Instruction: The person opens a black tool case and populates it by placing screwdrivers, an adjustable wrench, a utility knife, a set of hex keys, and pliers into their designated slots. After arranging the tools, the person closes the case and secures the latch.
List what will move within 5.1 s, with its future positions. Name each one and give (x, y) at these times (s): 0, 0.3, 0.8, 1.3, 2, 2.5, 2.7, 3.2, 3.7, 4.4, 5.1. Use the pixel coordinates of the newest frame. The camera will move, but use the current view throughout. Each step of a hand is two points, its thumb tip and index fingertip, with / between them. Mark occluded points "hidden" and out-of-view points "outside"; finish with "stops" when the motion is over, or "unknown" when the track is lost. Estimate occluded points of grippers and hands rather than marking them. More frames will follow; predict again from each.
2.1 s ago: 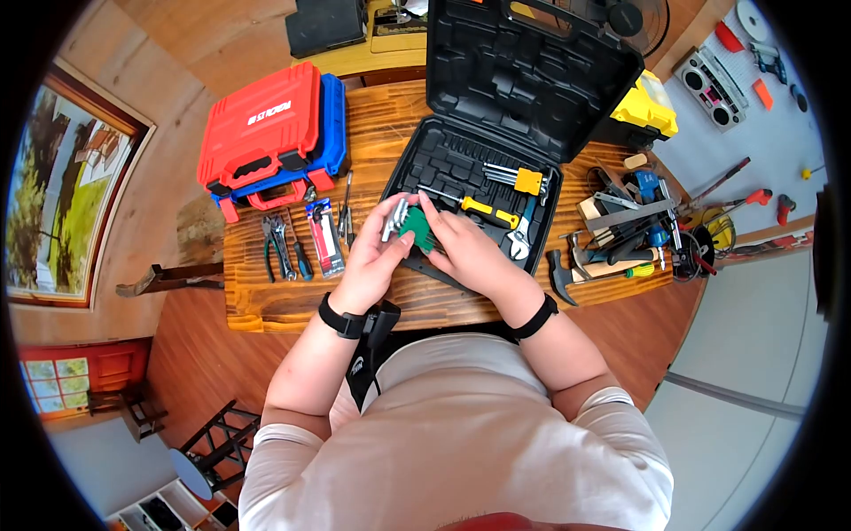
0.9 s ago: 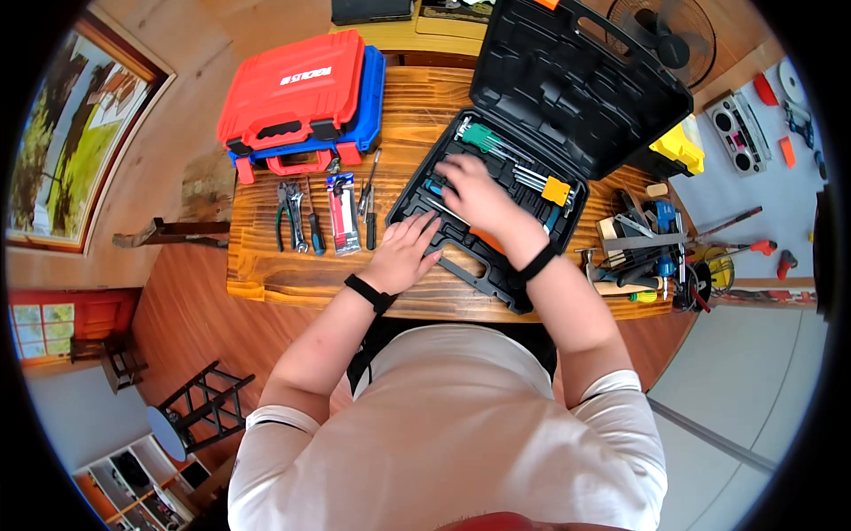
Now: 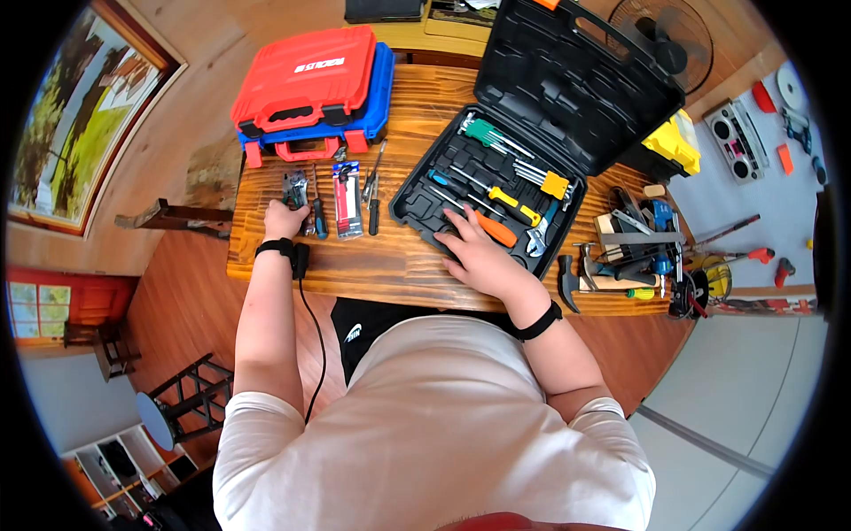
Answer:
pliers with dark green handles: (290, 191) (295, 191) (291, 195) (458, 254) (515, 161) (510, 159) (509, 161) (508, 164) stops
small tarnished wrench: (302, 195) (302, 195) (302, 195) (302, 195) (302, 195) (302, 195) (302, 195) (302, 195) (306, 199) (448, 201) (472, 193)
left hand: (306, 203)/(280, 205) (304, 197)/(283, 206) (295, 200)/(287, 208) (453, 256)/(461, 223) (448, 239)/(452, 206) (446, 237)/(450, 203) (392, 205)/(391, 185) (304, 206)/(296, 210) (307, 217)/(301, 212) (436, 204)/(433, 189) (437, 216)/(423, 172)
right hand: (449, 260)/(439, 233) (451, 264)/(444, 238) (455, 258)/(448, 228) (460, 257)/(457, 228) (507, 180)/(512, 157) (480, 193)/(499, 165) (478, 192)/(498, 166) (482, 193)/(498, 167) (457, 215)/(455, 194) (460, 197)/(468, 198) (496, 190)/(486, 191)

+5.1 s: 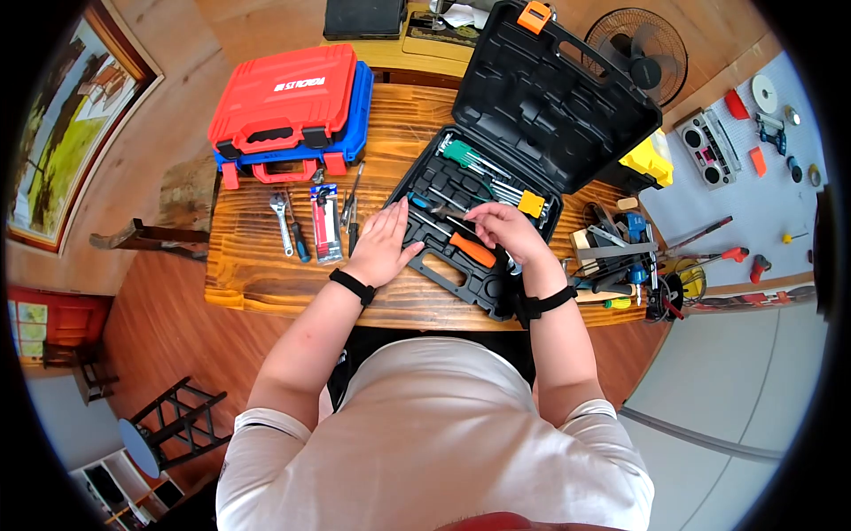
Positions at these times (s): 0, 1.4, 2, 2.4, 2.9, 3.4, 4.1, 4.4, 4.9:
small tarnished wrench: (453, 216) (440, 159) (435, 169) stops
silver adjustable wrench: (282, 224) (282, 224) (282, 224) (282, 224) (282, 224) (282, 224) (277, 228) (268, 246) (430, 276)
right hand: (477, 212)/(466, 214) (414, 179)/(430, 160) (473, 161)/(482, 144) (469, 156)/(479, 152) (465, 164)/(461, 148) (456, 200)/(450, 180) (455, 286)/(445, 269) (448, 289)/(437, 272) (440, 260)/(420, 254)

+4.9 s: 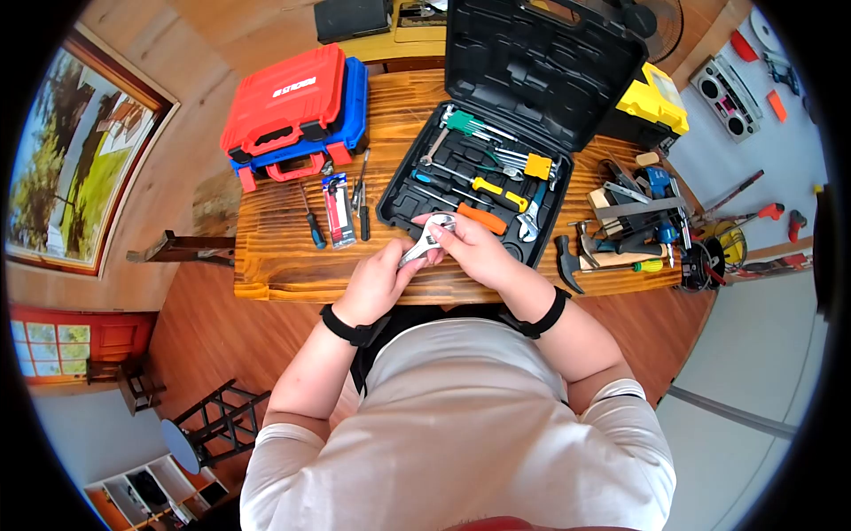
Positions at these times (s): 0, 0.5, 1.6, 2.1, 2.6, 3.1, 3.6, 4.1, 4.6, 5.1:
silver adjustable wrench: (424, 242) (461, 209) (417, 169) (408, 176) (410, 170) (415, 173) (413, 182) stops
black and blue screwdriver: (311, 220) (311, 220) (311, 220) (311, 220) (311, 220) (311, 220) (311, 220) (309, 230) (446, 232) (498, 228)
left hand: (415, 258)/(408, 249) (407, 241)/(399, 216) unknown
right hand: (431, 224)/(413, 222) (484, 192)/(475, 197) (423, 191)/(417, 165) (432, 182)/(421, 159) (431, 177)/(425, 169) (440, 179)/(432, 171) (434, 190)/(432, 169) (451, 232)/(449, 216) (433, 269)/(422, 244) (505, 234)/(512, 226)

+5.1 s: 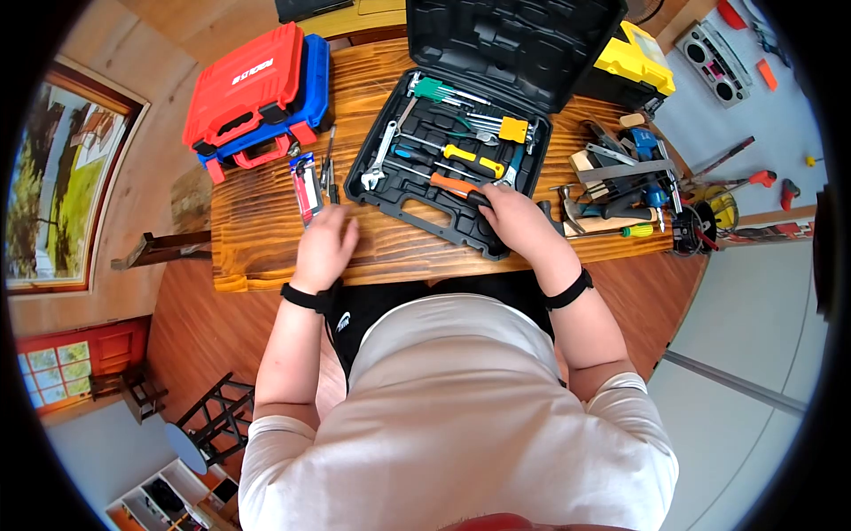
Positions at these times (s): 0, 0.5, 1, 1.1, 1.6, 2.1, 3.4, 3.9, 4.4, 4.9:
black and blue screwdriver: (472, 196) (468, 182) (465, 175) (461, 172) (460, 156) (460, 156) (467, 169) stops
black-handled screwdriver: (332, 187) (332, 187) (327, 185) (321, 185) (420, 203) (427, 198) (421, 194) stops
left hand: (354, 219)/(350, 208) (321, 203)/(308, 182) (331, 197)/(322, 197) (325, 197)/(317, 201) (396, 206)/(395, 192) (418, 200)/(415, 180) (410, 209)/(407, 191) (384, 195)/(381, 179) (323, 204)/(295, 174) (305, 218)/(298, 198)
right hand: (480, 203)/(487, 194) (471, 211)/(468, 197) (483, 186)/(481, 169) (478, 185)/(476, 169) (452, 204)/(448, 176) (457, 203)/(459, 198) (494, 184)/(492, 171) (504, 152)/(496, 143) (478, 174)/(476, 165) (469, 182)/(466, 176)

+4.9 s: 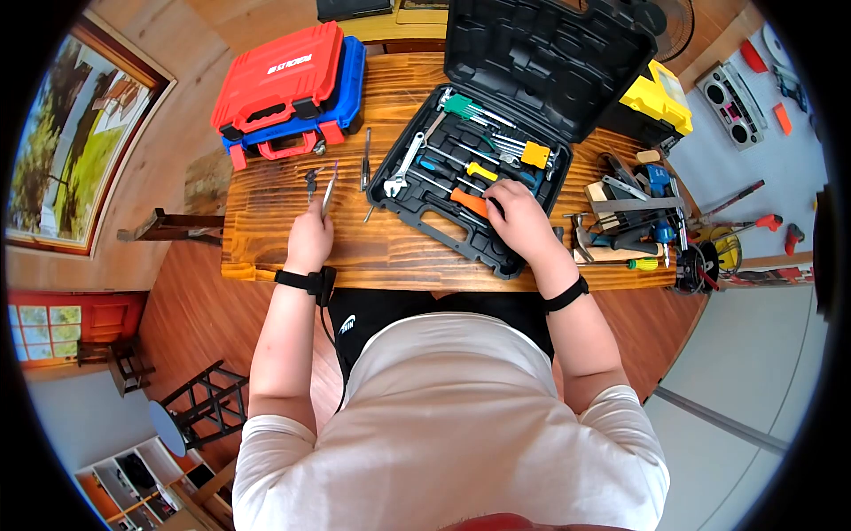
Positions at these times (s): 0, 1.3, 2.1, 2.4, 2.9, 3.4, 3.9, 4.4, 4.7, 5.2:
red and blue tool package: (328, 192) (492, 144) stops
slim metal utility knife: (366, 161) (365, 150) (497, 180) (534, 204) (536, 227) hidden hidden hidden hidden (534, 225)
thin metal bit: (368, 214) (368, 214) (368, 214) (368, 214) (368, 214) (368, 214) (343, 187) (335, 194) (369, 201) (492, 236)
small black tool adapter: (311, 182) (311, 182) (311, 182) (311, 182) (311, 182) (311, 182) (311, 182) (332, 188) (370, 198) (442, 200)
left hand: (324, 216)/(320, 196) (359, 170)/(361, 151) (471, 217)/(482, 191) (519, 221)/(534, 205) (519, 234)/(527, 219) (346, 194)/(339, 179) (331, 193)/(333, 180) (333, 192)/(320, 189) (373, 200)/(367, 195) (492, 243)/(494, 231)
right hand: (491, 200)/(489, 194) (514, 190)/(511, 168) (521, 191)/(518, 184) (569, 210)/(568, 206) (555, 217)/(554, 212) (526, 209)/(523, 204) (489, 205)/(485, 201) (516, 200)/(512, 196) (546, 202)/(540, 198) (563, 229)/(557, 221)

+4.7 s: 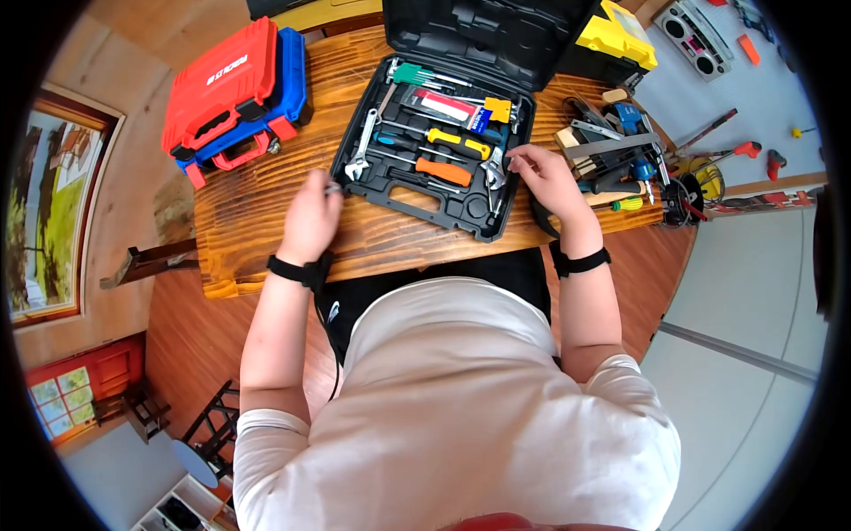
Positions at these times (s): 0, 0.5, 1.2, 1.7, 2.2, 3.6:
thin metal bit: (332, 190) (466, 201) (453, 194) (445, 190) stops
small black tool adapter: (331, 187) (406, 173) (511, 161) hidden hidden hidden
small metal socket fitting: (274, 146) (274, 146) (274, 146) (274, 146) (274, 147) (508, 153)
left hand: (335, 188)/(328, 184) (467, 208)/(466, 195) (504, 190)/(510, 158) (312, 160)/(308, 149) (280, 153)/(273, 140) (397, 213)/(400, 195)
right hand: (516, 156)/(509, 153) (539, 181)/(531, 174) (535, 180)/(529, 177) (491, 191)/(487, 186) (492, 188)/(495, 187) (575, 79)/(595, 56)

